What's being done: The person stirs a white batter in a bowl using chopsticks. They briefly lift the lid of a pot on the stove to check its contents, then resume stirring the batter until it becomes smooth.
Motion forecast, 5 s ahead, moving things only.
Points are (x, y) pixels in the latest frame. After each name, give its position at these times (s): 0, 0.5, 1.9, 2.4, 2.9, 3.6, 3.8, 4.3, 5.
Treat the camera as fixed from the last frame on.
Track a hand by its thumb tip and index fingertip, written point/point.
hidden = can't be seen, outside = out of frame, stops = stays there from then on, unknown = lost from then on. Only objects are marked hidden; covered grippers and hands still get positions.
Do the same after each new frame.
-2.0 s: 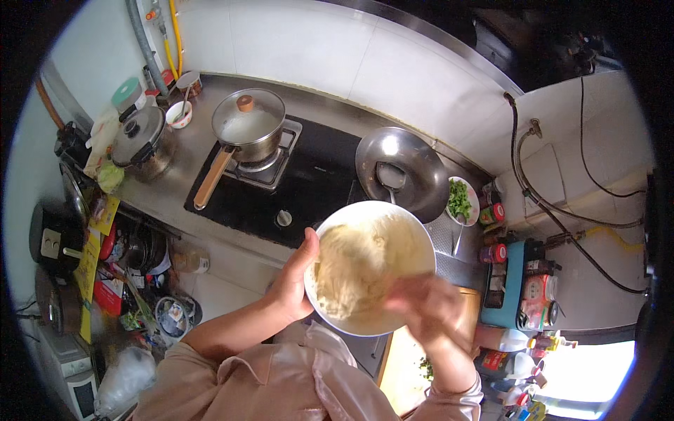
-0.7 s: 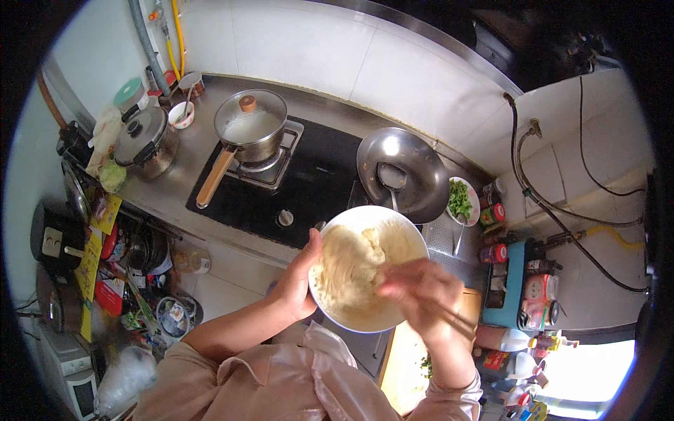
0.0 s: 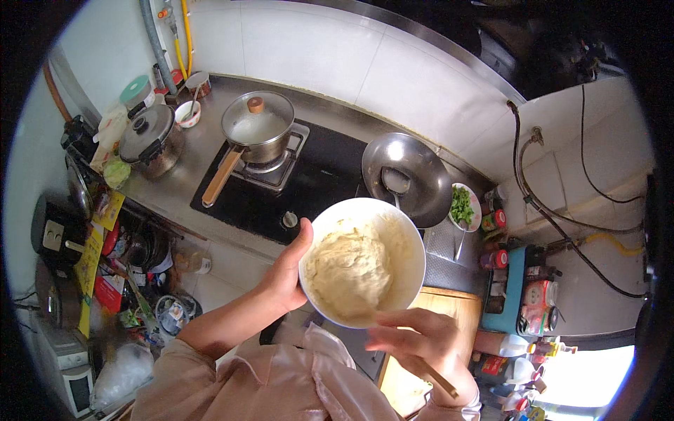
white bowl of batter: (362, 263) (362, 266) (355, 260) (345, 258) (340, 250) (350, 255) (346, 251) (353, 261) (345, 259)
pair of wooden chopsticks: (411, 355) (400, 347) (439, 283) (433, 307) (422, 336) (429, 288) (406, 336) (414, 299) (400, 330)
left hand: (300, 217)/(346, 227) (302, 220)/(345, 229) (289, 220)/(335, 220) (277, 220)/(325, 223) (268, 212)/(320, 213) (279, 218)/(329, 219) (278, 217)/(327, 217) (281, 224)/(328, 226) (274, 225)/(326, 226)
right hand: (367, 347)/(373, 333) (353, 344)/(356, 327) (404, 269)/(417, 258) (396, 294)/(403, 285) (382, 323)/(391, 314) (398, 275)/(408, 264) (364, 332)/(371, 318) (366, 289)/(374, 281) (359, 324)/(365, 312)

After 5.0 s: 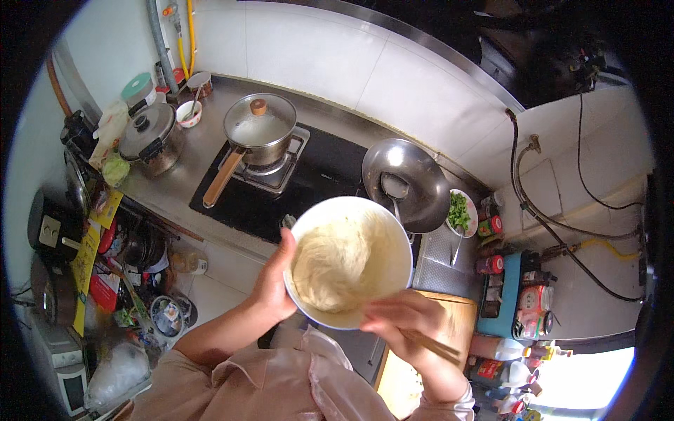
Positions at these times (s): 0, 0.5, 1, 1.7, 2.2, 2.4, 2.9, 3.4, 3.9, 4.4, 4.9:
white bowl of batter: (348, 262) (351, 270) (339, 262) (358, 276) (347, 261) (359, 272) (347, 257) (347, 255) (364, 270) (353, 266) (346, 263)
pair of wooden chopsticks: (402, 332) (418, 300) (425, 305) (411, 320) (435, 328) (423, 316) (439, 308) (426, 343) (415, 325) (428, 293) (427, 333)
left hand: (279, 227)/(328, 229) (283, 228)/(329, 232) (267, 224)/(318, 227) (291, 234)/(338, 238) (274, 221)/(327, 224) (288, 228)/(336, 232) (273, 219)/(326, 220) (276, 221)/(328, 221) (302, 227)/(344, 233) (287, 223)/(332, 227) (282, 221)/(329, 227)
right hand: (362, 326)/(368, 313) (371, 288)/(380, 279) (386, 299)/(393, 290) (368, 307)/(375, 293) (389, 322)/(403, 309) (375, 315)/(383, 302) (396, 299)/(409, 289) (383, 336)/(392, 321) (369, 319)/(372, 307) (391, 289)/(401, 272) (386, 335)/(390, 320)

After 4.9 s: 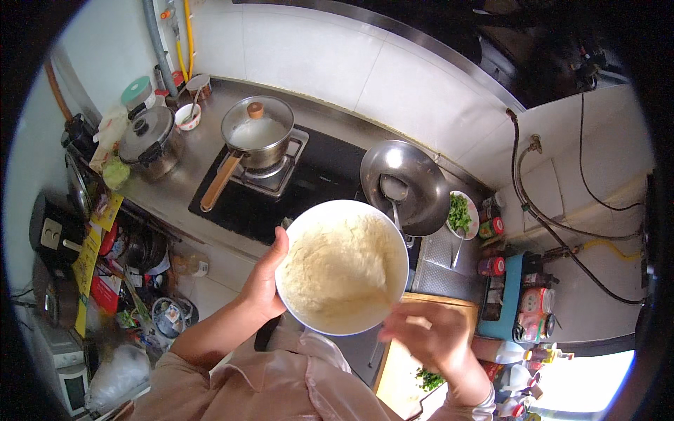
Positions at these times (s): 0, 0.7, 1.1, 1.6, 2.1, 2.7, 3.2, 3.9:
white bowl of batter: (342, 267) (349, 266) (367, 276) (421, 316) (418, 333) (413, 339) (425, 347) (429, 327)
pair of wooden chopsticks: (423, 339) (425, 313) (437, 333) (453, 380) (468, 373) (459, 402) (456, 383) (443, 344)
left hand: (277, 225)/(326, 230) (275, 225)/(328, 225) (279, 242)/(333, 230) (361, 267)/(397, 270) (375, 286)/(403, 295) (383, 302)/(404, 304) (413, 318)/(418, 321) (421, 306)/(406, 289)
right hand: (382, 340)/(386, 326) (387, 310)/(402, 294) (391, 330)/(413, 318) (413, 373)/(434, 363) (438, 356)/(455, 351) (435, 391)/(447, 382) (445, 369)/(450, 365) (440, 339)/(441, 337)

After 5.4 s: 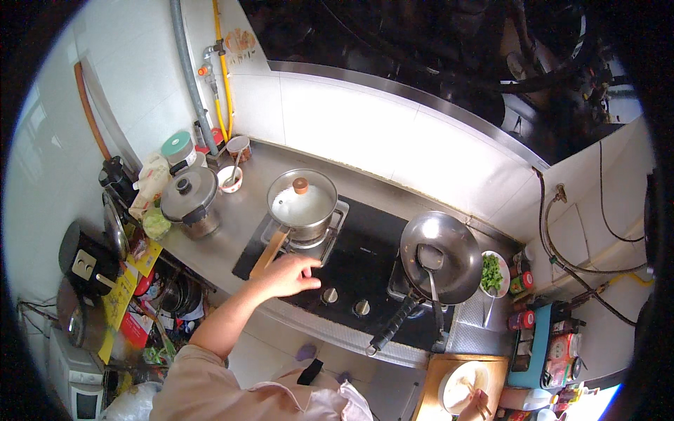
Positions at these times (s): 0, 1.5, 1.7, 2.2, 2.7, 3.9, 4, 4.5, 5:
pair of wooden chopsticks: (477, 400) (475, 401) (475, 399) (477, 400) (477, 400) (485, 415) (471, 400) stops
glass pot lid with wooden knob: (302, 197) (306, 197) (304, 179) (293, 150) hidden (321, 194) (300, 193) (311, 196) (311, 196)
left hand: (318, 285)/(319, 265) (311, 191)/(298, 187) (301, 168)/(288, 171) (277, 140)/(277, 152) unknown
right hand: (475, 391)/(483, 385) (476, 392)/(475, 394) (477, 391)/(475, 392) (479, 391)/(477, 392) (479, 392)/(476, 393) (470, 399)/(476, 396) (469, 392)/(471, 393) (472, 394)/(469, 397) (463, 395)/(467, 392)

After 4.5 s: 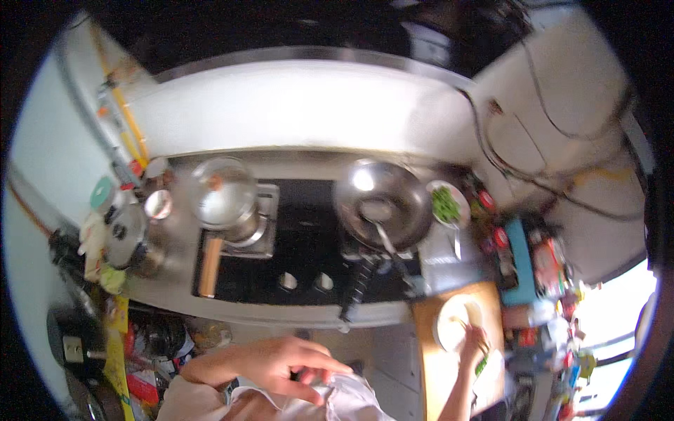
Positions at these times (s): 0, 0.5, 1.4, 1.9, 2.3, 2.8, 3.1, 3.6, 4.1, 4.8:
white bowl of batter: (459, 323) (445, 319) (475, 340) (486, 340) (493, 343) (497, 353) (498, 350) (496, 345) (498, 349) (499, 351)
pair of wooden chopsticks: (472, 335) (467, 336) (507, 362) (510, 386) (509, 405) (528, 379) (514, 383) (533, 382) (514, 404) (511, 405)
left hand: (321, 390)/(349, 362) (431, 323)/(420, 321) (450, 331)/(451, 326) (465, 341)/(461, 327) (471, 349)/(468, 331) (473, 349)/(469, 336) (474, 347)/(470, 333) (473, 345)/(472, 330) (478, 344)/(476, 332) (482, 345)/(479, 332)
right hand: (468, 325)/(467, 328) (459, 330)/(462, 325) (489, 354)/(496, 345) (495, 379)/(504, 371) (498, 393)/(506, 385) (509, 378)/(518, 370) (501, 388)/(510, 380) (517, 374)/(524, 369) (500, 397)/(509, 389) (498, 397)/(505, 389)

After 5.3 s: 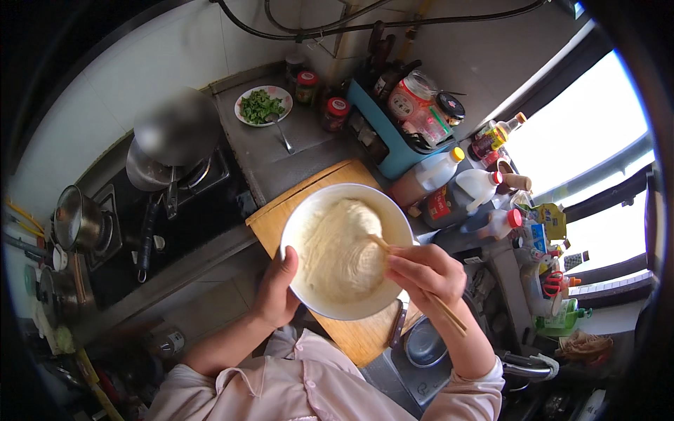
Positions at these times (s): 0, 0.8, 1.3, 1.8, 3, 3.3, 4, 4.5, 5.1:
white bowl of batter: (347, 252) (339, 247) (349, 243) (364, 254) (340, 246) (352, 252) (357, 261) (334, 259) (356, 269)
pair of wooden chopsticks: (417, 282) (421, 309) (414, 340) (445, 272) (446, 288) (444, 276) (440, 291) (443, 300) (405, 333)
left hand: (288, 247)/(310, 231) (279, 249)/(302, 223) (281, 244)/(318, 224) (294, 240)/(328, 228) (262, 246)/(308, 221) (273, 249)/(313, 226) (278, 250)/(318, 229) (263, 251)/(311, 229) (276, 253)/(314, 235)
right hand: (383, 283)/(385, 273) (386, 298)/(387, 285) (382, 319)/(383, 313) (400, 269)/(401, 259) (404, 276)/(406, 265) (399, 273)/(397, 266) (389, 281)/(385, 273) (405, 292)/(404, 286) (371, 326)/(364, 317)

